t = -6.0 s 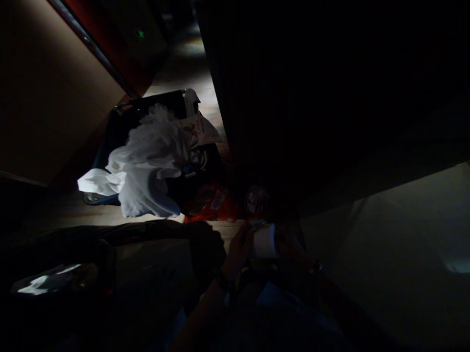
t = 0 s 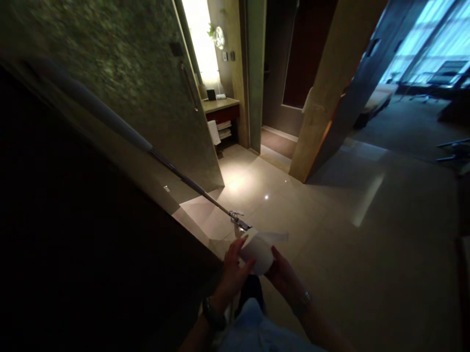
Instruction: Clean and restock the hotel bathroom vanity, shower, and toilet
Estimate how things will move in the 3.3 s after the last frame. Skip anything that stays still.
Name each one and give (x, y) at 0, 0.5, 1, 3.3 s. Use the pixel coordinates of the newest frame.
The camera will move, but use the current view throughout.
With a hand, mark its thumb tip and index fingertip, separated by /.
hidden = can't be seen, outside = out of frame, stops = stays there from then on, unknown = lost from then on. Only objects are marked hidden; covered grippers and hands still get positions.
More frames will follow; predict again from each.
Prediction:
white toilet paper roll: (257, 251) (239, 188) (236, 155) outside
left hand: (254, 258)/(247, 241) (239, 182)/(230, 183) (237, 152)/(225, 154) outside
right hand: (272, 245)/(262, 249) (249, 187)/(245, 195) (246, 146)/(245, 150) outside

